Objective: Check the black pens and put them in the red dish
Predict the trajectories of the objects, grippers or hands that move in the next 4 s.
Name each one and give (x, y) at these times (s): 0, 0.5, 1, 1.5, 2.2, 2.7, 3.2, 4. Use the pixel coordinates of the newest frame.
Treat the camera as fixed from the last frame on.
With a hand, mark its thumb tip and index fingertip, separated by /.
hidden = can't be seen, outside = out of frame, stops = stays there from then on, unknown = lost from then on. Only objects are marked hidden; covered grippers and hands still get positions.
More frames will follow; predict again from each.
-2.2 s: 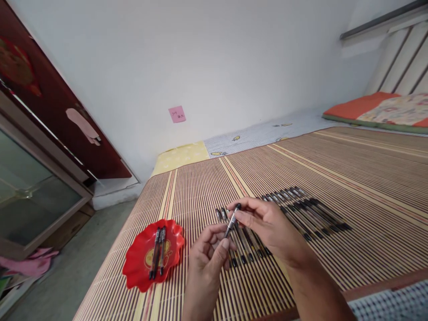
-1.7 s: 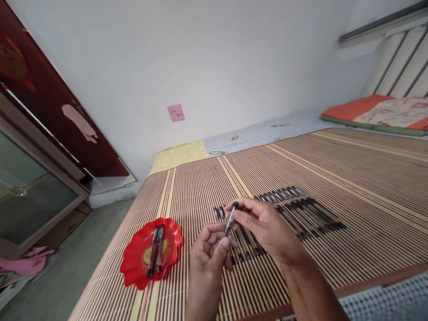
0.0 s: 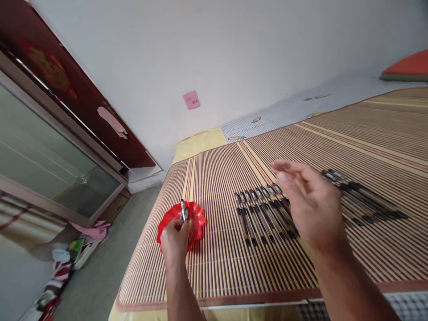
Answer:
black pen: (183, 217) (183, 223) (182, 223) (181, 225) (181, 225) (181, 228) (181, 224) (181, 224)
left hand: (185, 222)/(186, 224) (190, 224)/(190, 227) (189, 228)/(188, 231) (189, 228)/(187, 232) (186, 224)/(183, 230) (159, 233)/(160, 228) (180, 231)/(183, 227) (181, 227)/(178, 223)
right hand: (278, 171)/(276, 164) (269, 175)/(265, 173) (271, 176)/(264, 174) (271, 176)/(266, 173) (272, 175)/(267, 173) (275, 175)/(270, 173) (279, 173)/(274, 171) (282, 173)/(276, 171)

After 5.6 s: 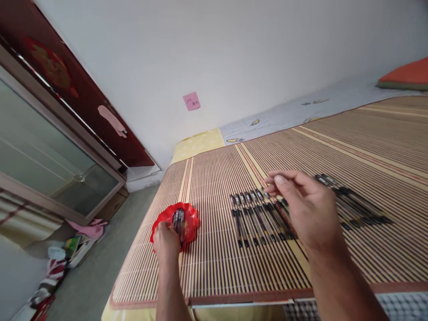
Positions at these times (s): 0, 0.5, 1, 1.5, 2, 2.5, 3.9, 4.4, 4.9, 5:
black pen: (237, 229) (237, 229) (238, 224) (233, 228) (215, 228) (218, 227) (222, 220) (227, 219) (225, 224) (226, 225)
thin black pen refill: hidden hidden hidden hidden (253, 227) (250, 220) (251, 192) hidden hidden hidden
left hand: (171, 226)/(172, 223) (232, 221)/(230, 209) (236, 227)/(234, 211) (233, 232)/(229, 214) (214, 232)/(216, 223) (225, 219)/(221, 217) (231, 219)/(235, 213) (231, 219)/(236, 214) stops
right hand: (276, 176)/(270, 175) (280, 173)/(273, 172) (285, 171)/(278, 170) (283, 172)/(276, 170) (278, 174)/(272, 172) (244, 190)/(240, 191) (269, 176)/(264, 173) (239, 196)/(230, 193) (238, 199)/(228, 201) (237, 201)/(230, 205)

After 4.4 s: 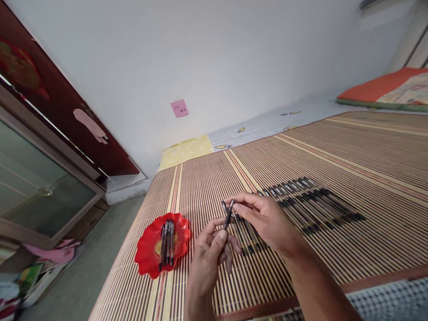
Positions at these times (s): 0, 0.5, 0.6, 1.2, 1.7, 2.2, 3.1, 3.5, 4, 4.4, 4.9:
black pen: (224, 231) (222, 237) (224, 238) (228, 239) (229, 237) (229, 236) (231, 231) (228, 230) (192, 230) (144, 242) (152, 240)
left hand: (226, 229)/(230, 223) (224, 226)/(229, 227) (225, 227)/(231, 227) (228, 227)/(233, 227) (228, 225)/(235, 228) (231, 225)/(234, 227) (237, 224)/(232, 228) (230, 225)/(230, 226) (193, 221)/(191, 225) (143, 232)/(141, 236) (151, 229)/(153, 231)
right hand: (233, 204)/(224, 201) (233, 207)/(223, 210) (232, 210)/(225, 214) (232, 207)/(232, 213) (232, 206)/(230, 211) (233, 205)/(228, 210) (231, 204)/(236, 212) (231, 199)/(233, 208) (262, 183)/(254, 179) (227, 205)/(224, 207) (222, 209)/(219, 208)

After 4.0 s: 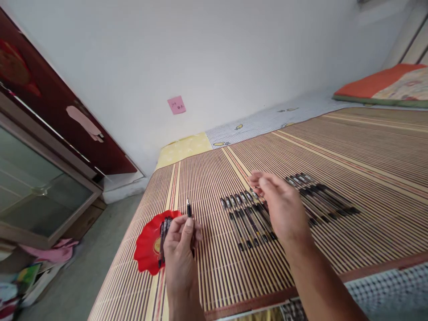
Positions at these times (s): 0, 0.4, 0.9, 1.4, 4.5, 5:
black pen: (191, 227) (142, 239) (152, 237) (195, 229) hidden hidden
left hand: (192, 218)/(190, 222) (142, 229)/(140, 233) (150, 227)/(152, 229) (200, 221)/(199, 223) unknown
right hand: (261, 179)/(252, 175) (225, 202)/(222, 204) (221, 206)/(218, 205) (221, 203)/(222, 200) (234, 193)/(232, 194) (233, 195)/(231, 196)

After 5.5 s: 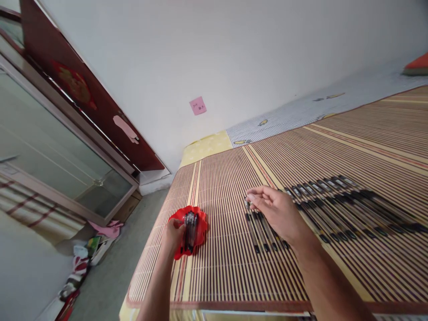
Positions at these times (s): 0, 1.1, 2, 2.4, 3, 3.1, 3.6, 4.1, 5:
black pen: (252, 233) (252, 233) (252, 233) (252, 233) (252, 230) (250, 229) (230, 229) (223, 222) (225, 219)
thin black pen refill: hidden hidden hidden hidden hidden hidden (266, 229) (266, 229) (255, 198)
left hand: (185, 223)/(184, 225) (190, 231)/(188, 236) (175, 228)/(176, 232) (227, 221)/(226, 220) (250, 234)/(255, 225) (248, 235)/(254, 227) (225, 232)/(224, 225) (225, 225)/(224, 227) (231, 217)/(238, 215)
right hand: (248, 195)/(246, 195) (249, 193)/(247, 194) (252, 192)/(251, 192) (290, 172)/(286, 175) (305, 168)/(299, 171) (306, 169)/(301, 171) (287, 175)/(283, 177) (267, 182)/(265, 184) (265, 179)/(265, 182)

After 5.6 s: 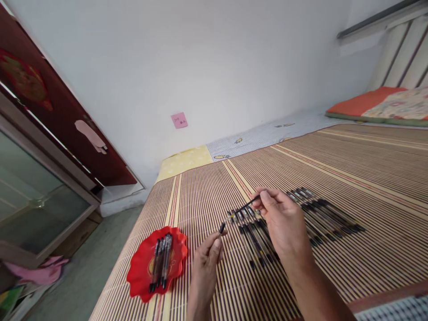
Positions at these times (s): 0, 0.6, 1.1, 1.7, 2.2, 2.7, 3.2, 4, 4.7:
black pen: (216, 241) (217, 242) (225, 244) (223, 243) (222, 239) (230, 240) (230, 241) (231, 242) (228, 242)
left hand: (222, 237)/(227, 233) (222, 240)/(226, 235) (225, 239)/(235, 241) (226, 238)/(231, 245) (225, 237)/(230, 240) (232, 237)/(239, 242) (234, 238)/(239, 243) (235, 239)/(240, 244) (233, 239)/(234, 238)
right hand: (259, 190)/(256, 191) (257, 192)/(252, 192) (229, 216)/(222, 215) (219, 226)/(225, 236) (229, 209)/(221, 214) (231, 210)/(230, 217) (231, 212)/(228, 218) (230, 215)/(230, 219) (231, 210)/(227, 217)

